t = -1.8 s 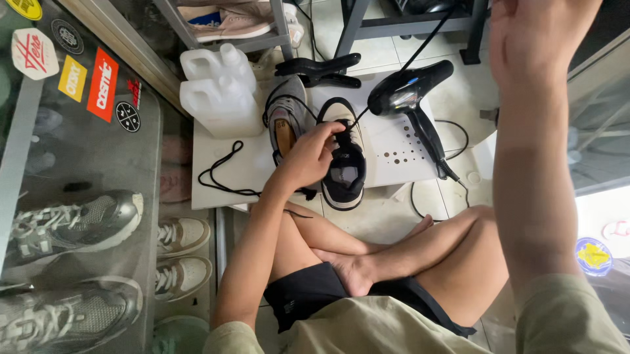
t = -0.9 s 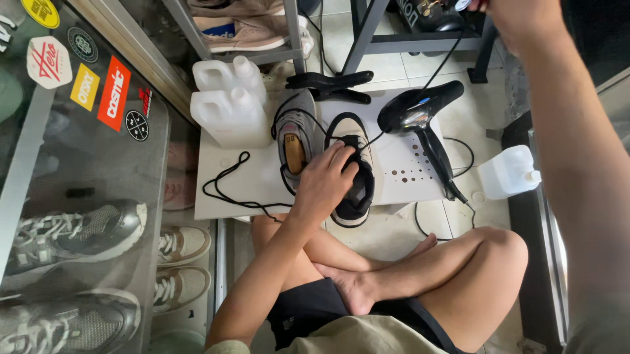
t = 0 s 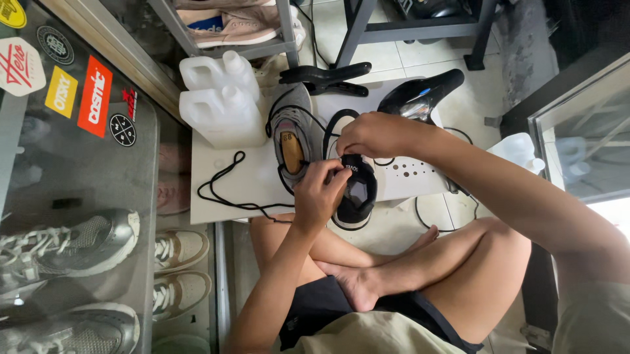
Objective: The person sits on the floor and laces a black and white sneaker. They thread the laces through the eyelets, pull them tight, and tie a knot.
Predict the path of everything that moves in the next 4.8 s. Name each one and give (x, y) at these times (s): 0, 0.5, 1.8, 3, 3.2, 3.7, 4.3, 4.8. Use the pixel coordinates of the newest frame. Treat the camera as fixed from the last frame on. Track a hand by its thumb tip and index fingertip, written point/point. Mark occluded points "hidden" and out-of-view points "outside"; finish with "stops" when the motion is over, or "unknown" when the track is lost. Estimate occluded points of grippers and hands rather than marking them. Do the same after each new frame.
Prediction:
black shoelace: (354, 157) (351, 157) (361, 157) (352, 143) (351, 143) (361, 145) (362, 139) (359, 136)
left hand: (345, 169)/(349, 170) (341, 171)/(346, 170) (343, 162)/(346, 165) (343, 172)/(348, 147) (346, 167)/(356, 151) (345, 155)/(349, 145) (352, 165)/(348, 151) (349, 156)/(340, 153)
right hand: (345, 151)/(341, 154) (355, 147)/(347, 157) (346, 153)/(344, 155) (365, 185)/(360, 157) (362, 173)/(366, 162) (369, 169)/(375, 168) (365, 169)/(375, 168) (362, 162)/(366, 158)

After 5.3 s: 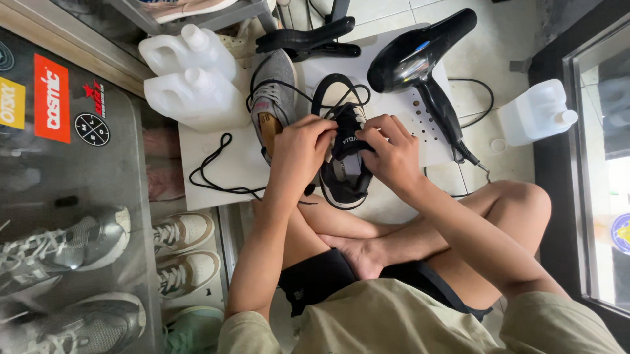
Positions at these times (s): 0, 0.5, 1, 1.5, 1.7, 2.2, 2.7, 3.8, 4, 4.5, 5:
black shoelace: (345, 114) (344, 114) (339, 115) (338, 116) (339, 116) (334, 120) (363, 123) (354, 132) (353, 131) (355, 137) (355, 136)
left hand: (332, 130)/(338, 128) (336, 158)/(340, 135) (340, 152)/(335, 133) (337, 154)/(335, 135) (334, 154)/(333, 135) (335, 152)/(329, 133) (330, 152)/(323, 127) (338, 151)/(346, 156) (336, 164)/(350, 168) (365, 159)/(350, 150) (367, 166)/(356, 159)
right hand: (363, 138)/(360, 138) (359, 139)/(355, 140) (357, 125)/(347, 120) (354, 132)/(354, 131) (357, 137)/(355, 132) (357, 127)/(349, 125) (583, 44)/(578, 53) (388, 155)/(379, 157) (380, 137)/(375, 137) (373, 141)/(366, 138) (383, 150)/(381, 155)

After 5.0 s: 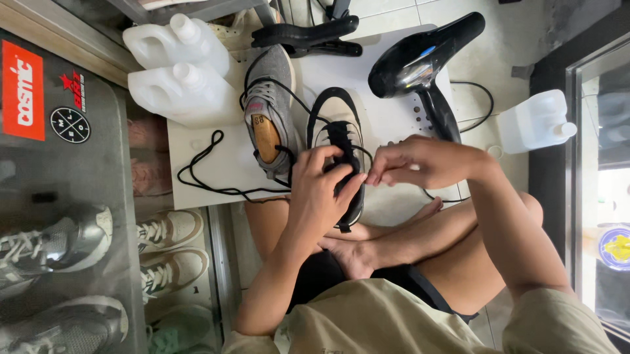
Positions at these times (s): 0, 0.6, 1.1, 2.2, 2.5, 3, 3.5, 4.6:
black shoelace: (352, 147) (347, 147) (345, 137) (347, 132) (347, 132) (345, 133) (345, 134) (344, 111)
left hand: (363, 177)/(352, 169) (350, 181)/(342, 172) (356, 165)/(343, 151) (351, 161)/(343, 148) (352, 159)/(344, 149) (349, 154)/(343, 148) (352, 155)/(344, 151) (352, 126)/(345, 127)
right hand: (381, 163)/(378, 168) (374, 158)/(368, 162) (358, 145)/(356, 142) (363, 138)/(358, 138) (360, 144)/(354, 143) (356, 145)/(351, 147) (357, 147)/(351, 150) (359, 122)/(353, 124)

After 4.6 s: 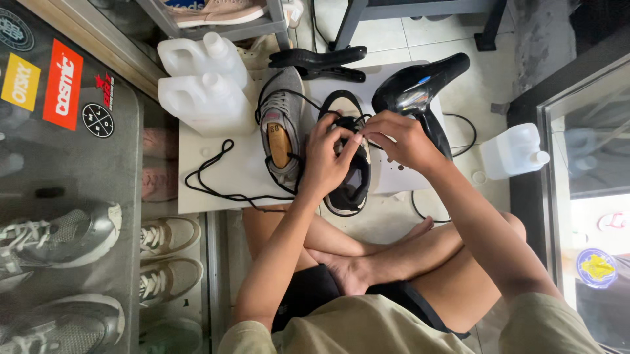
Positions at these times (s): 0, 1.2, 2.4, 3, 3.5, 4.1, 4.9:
left hand: (360, 136)/(353, 138) (360, 138)/(352, 140) (358, 151)/(355, 140) (363, 141)/(354, 142) stops

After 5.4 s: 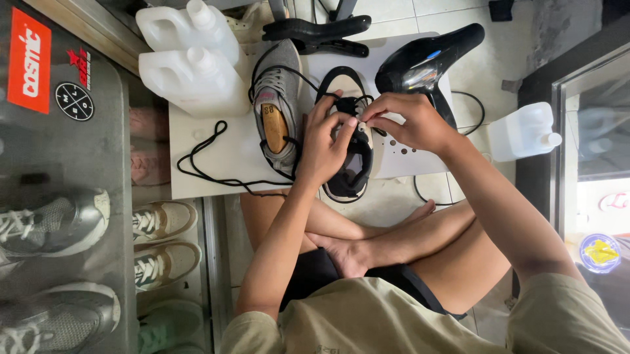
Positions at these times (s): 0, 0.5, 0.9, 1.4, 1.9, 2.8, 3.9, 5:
black and white sneaker: (345, 134) (344, 134) (344, 135) (345, 145) (364, 134) (370, 135) (401, 105) (408, 108)
black shoelace: (354, 106) (354, 107) (352, 107) (360, 117) (376, 126) (381, 130) (412, 106) (413, 111)
black hair dryer: (424, 65) (424, 65) (424, 65) (424, 65) (467, 73) (504, 68) stops
left hand: (356, 120)/(353, 124) (352, 120)/(352, 125) (356, 122)/(353, 123) (362, 154)/(358, 138) (382, 153)/(373, 142) (382, 153)/(382, 146) (406, 131)/(401, 124) (403, 123)/(400, 126)
right hand: (367, 123)/(363, 117) (368, 118)/(361, 118) (367, 115)/(360, 116) (376, 130)/(372, 127) (384, 151)/(381, 147) (396, 148)/(391, 145) (413, 127)/(415, 122) (410, 132)/(411, 131)

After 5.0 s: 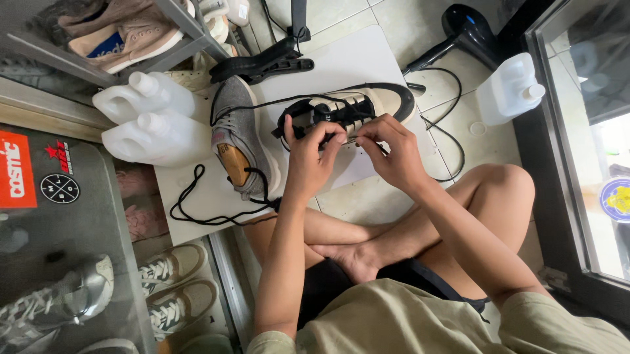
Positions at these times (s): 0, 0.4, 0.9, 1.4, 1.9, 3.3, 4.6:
black and white sneaker: (345, 116) (345, 117) (346, 115) (343, 116) (336, 127) (333, 138) (332, 138)
left hand: (343, 131)/(344, 134) (344, 137)/(344, 134) (342, 135)/(344, 133) (326, 141)/(334, 129) (337, 153)/(317, 115) (353, 158)/(352, 138) (353, 159)/(351, 145)
right hand: (357, 135)/(357, 136) (357, 138)/(358, 138) (354, 137)/(355, 137) (351, 136)/(345, 135) (352, 132)/(348, 130) (362, 136)/(362, 134) (365, 135)/(365, 136)

